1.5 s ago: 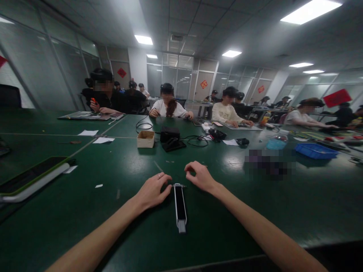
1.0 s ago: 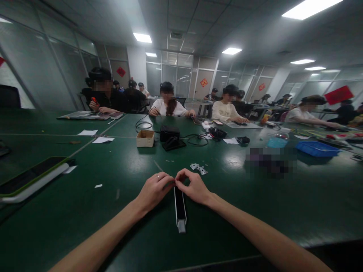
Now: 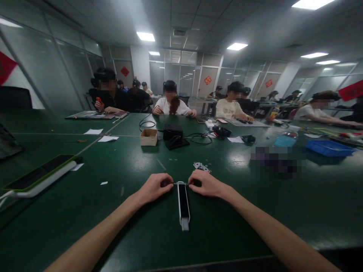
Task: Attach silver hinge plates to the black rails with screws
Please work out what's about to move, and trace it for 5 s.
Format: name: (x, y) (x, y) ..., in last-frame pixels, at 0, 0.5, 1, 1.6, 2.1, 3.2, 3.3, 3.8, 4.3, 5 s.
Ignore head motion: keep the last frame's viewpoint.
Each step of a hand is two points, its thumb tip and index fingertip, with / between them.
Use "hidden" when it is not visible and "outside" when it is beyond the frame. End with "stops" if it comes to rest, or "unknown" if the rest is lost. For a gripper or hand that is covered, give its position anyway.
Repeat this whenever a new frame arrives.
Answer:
right hand: (191, 186)/(189, 186) (189, 185)/(188, 185) (213, 161)/(210, 162) (211, 168)/(208, 169) (213, 167)/(212, 167) (203, 167)/(202, 165) (201, 167)/(198, 164) (202, 168)/(200, 169) (210, 160)/(207, 161) (202, 165)/(204, 167)

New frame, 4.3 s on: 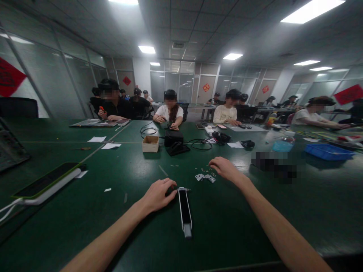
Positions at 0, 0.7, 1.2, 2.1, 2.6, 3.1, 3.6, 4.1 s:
left hand: (176, 192)/(177, 188) (176, 193)/(177, 189) (176, 193)/(176, 188) (175, 191)/(176, 186) (176, 189)/(179, 189) (167, 187)/(167, 187) (171, 193)/(173, 192) (174, 194)/(175, 192)
right hand: (211, 166)/(209, 167) (204, 171)/(206, 173) unknown

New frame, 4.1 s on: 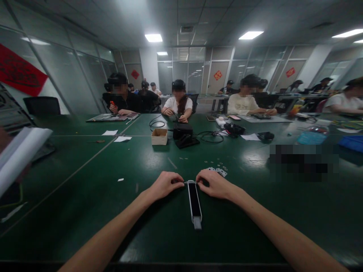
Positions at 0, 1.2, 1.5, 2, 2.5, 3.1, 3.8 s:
right hand: (200, 184)/(197, 184) (208, 162)/(206, 162) (207, 162)/(208, 164) (207, 165)/(205, 165) (197, 178)/(194, 179) (191, 182)/(189, 182) (201, 185)/(201, 186)

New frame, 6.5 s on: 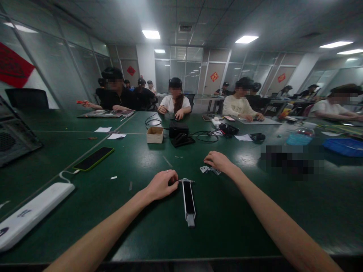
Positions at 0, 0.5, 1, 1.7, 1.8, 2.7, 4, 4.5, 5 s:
silver hinge plate: (216, 171) (216, 171) (216, 171) hidden hidden hidden (221, 166) (224, 166) (227, 165)
left hand: (178, 183)/(177, 182) (176, 181)/(177, 179) (181, 176)/(183, 175) (176, 180)/(178, 179) (177, 181)/(179, 181) stops
right hand: (205, 162)/(205, 162) (202, 160)/(202, 161) (185, 173)/(186, 177) (197, 182)/(196, 177) (196, 184)/(194, 179) (194, 184)/(193, 183) (224, 167)/(221, 166) (208, 169)/(205, 170) (207, 167)/(206, 167)

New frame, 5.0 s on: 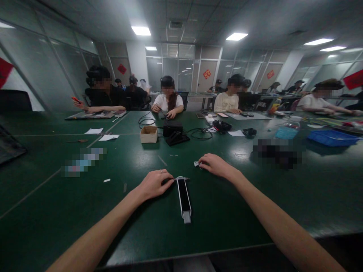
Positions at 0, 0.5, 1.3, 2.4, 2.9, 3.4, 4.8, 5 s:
left hand: (173, 181)/(174, 181) (173, 182)/(174, 180) (172, 183)/(173, 181) (169, 180)/(169, 180) (168, 184)/(166, 183) (170, 186)/(170, 184) (176, 182)/(175, 185) (176, 182)/(176, 184)
right hand: (202, 164)/(200, 164) (225, 162)/(226, 164) (215, 165)/(218, 167) (179, 176)/(178, 179) (186, 177)/(186, 178) (187, 180)/(187, 182) stops

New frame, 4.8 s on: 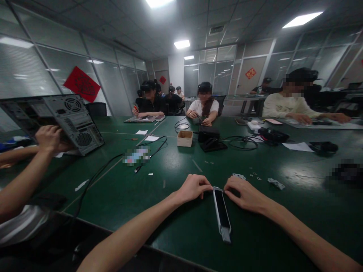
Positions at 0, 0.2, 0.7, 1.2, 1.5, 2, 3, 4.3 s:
silver hinge plate: (276, 184) (276, 184) (276, 184) (276, 184) (276, 184) (247, 182) (204, 180) (204, 185)
left hand: (213, 189)/(212, 191) (214, 189)/(213, 191) (211, 193)/(211, 187) (208, 189)/(210, 188) (208, 188)/(209, 186) (207, 186)/(208, 184) (206, 185)/(205, 182) (206, 190)/(203, 186)
right hand: (226, 192)/(225, 193) (226, 192)/(226, 195) (228, 193)/(227, 192) (225, 192)/(224, 191) (231, 184)/(231, 180) unknown

